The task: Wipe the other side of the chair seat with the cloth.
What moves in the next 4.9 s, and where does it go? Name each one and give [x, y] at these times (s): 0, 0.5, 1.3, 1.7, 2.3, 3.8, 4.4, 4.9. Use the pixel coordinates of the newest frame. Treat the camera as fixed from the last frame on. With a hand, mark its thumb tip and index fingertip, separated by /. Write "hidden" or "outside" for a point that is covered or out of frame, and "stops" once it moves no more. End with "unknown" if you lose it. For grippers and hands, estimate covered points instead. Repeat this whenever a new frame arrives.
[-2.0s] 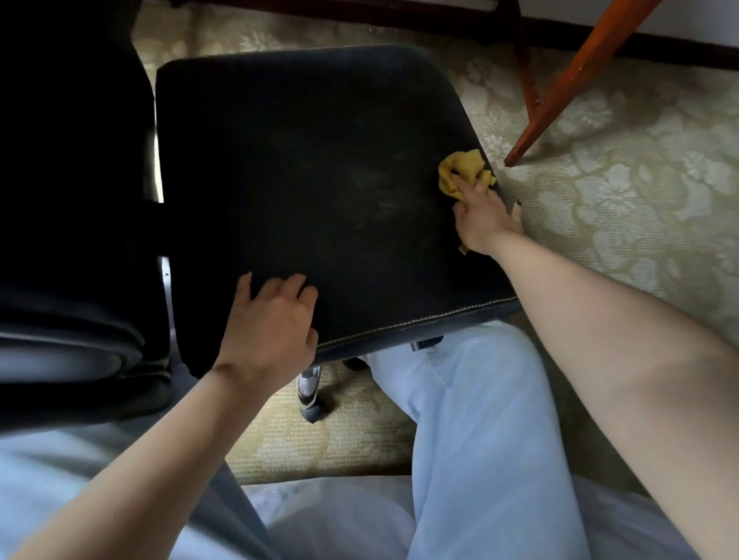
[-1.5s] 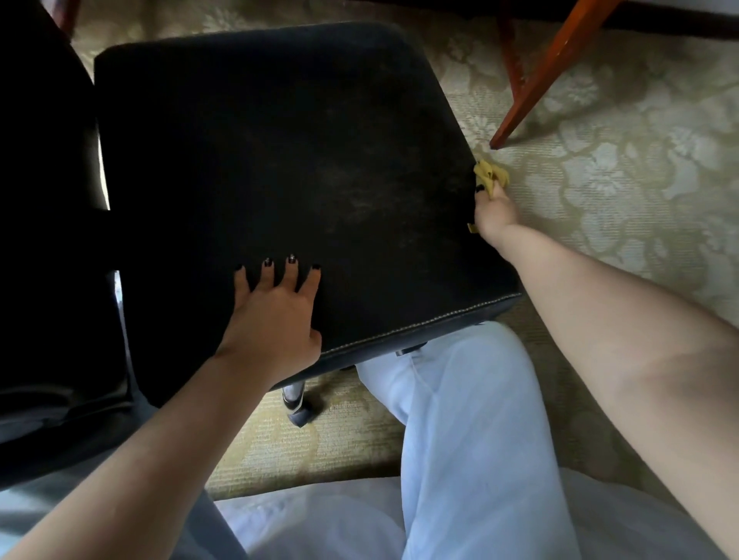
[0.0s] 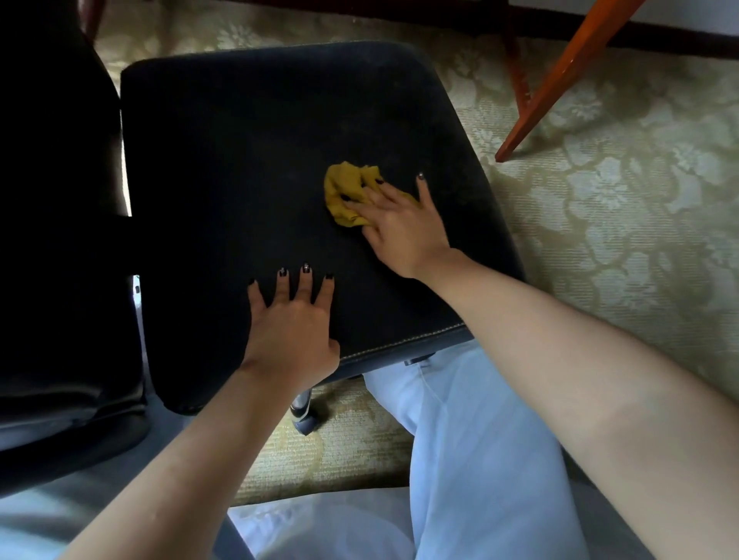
yellow cloth: [350, 191] [480, 173] [441, 199] [381, 203] [311, 221] [487, 248] [365, 245] [398, 163]
right hand: [361, 223]/[345, 194] [476, 196]/[466, 186] [425, 227]/[429, 204] [372, 232]/[369, 214] [318, 253]/[302, 229] [479, 282]/[472, 267] [356, 283]/[347, 255] [399, 195]/[390, 167]

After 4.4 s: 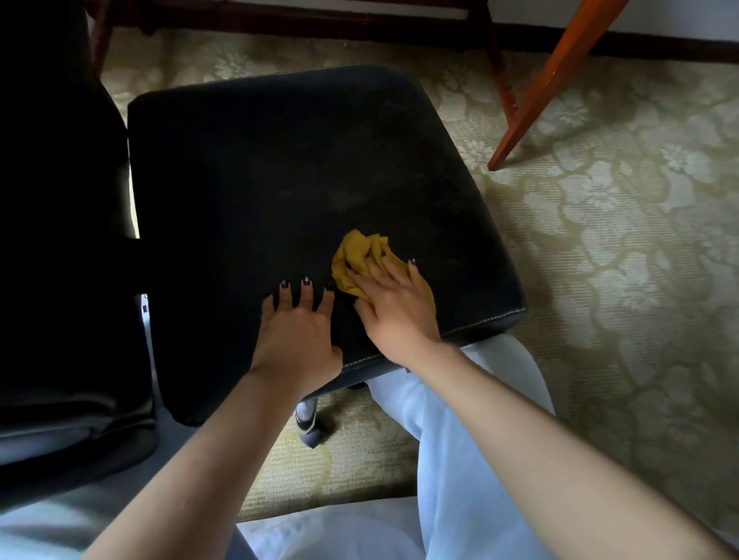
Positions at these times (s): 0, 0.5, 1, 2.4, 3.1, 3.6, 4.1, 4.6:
yellow cloth: [361, 256] [390, 177] [477, 177] [399, 245] [510, 236] [507, 272] [432, 294] [357, 342]
left hand: [333, 338]/[331, 278] [331, 337]/[330, 273] [329, 338]/[330, 276] [331, 335]/[329, 277] [329, 335]/[330, 276] [328, 334]/[332, 276] [328, 338]/[328, 276] [298, 402]/[295, 329]
right hand: [355, 292]/[345, 266] [393, 207]/[383, 181] [466, 192]/[472, 179] [397, 282]/[390, 247] [500, 250]/[503, 241] [487, 301]/[499, 271] [423, 372]/[426, 336] [360, 382]/[349, 364]

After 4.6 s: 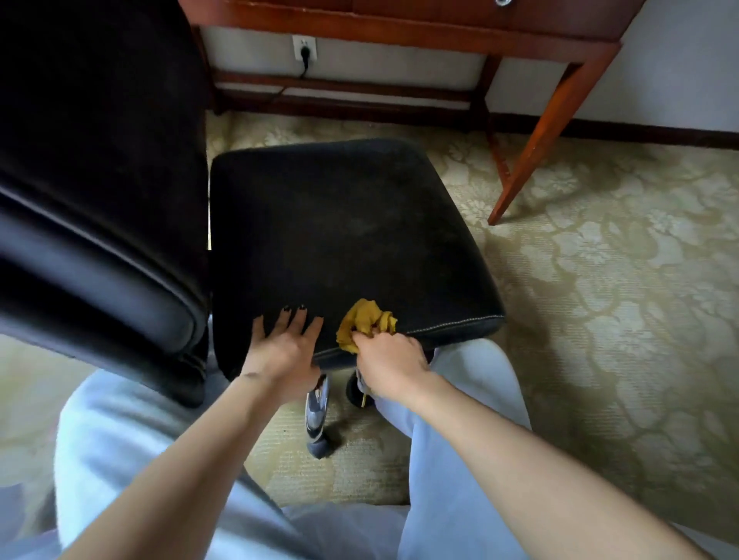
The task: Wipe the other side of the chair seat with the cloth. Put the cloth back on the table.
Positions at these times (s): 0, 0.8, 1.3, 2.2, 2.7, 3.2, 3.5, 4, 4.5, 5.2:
yellow cloth: [364, 321] [184, 334] hidden hidden hidden hidden hidden hidden outside outside
black office chair: [312, 242] [312, 242] [312, 242] hidden hidden hidden [406, 324] stops
left hand: [317, 360]/[319, 308] outside unknown
right hand: [365, 349]/[357, 340] [83, 216]/[162, 299] unknown

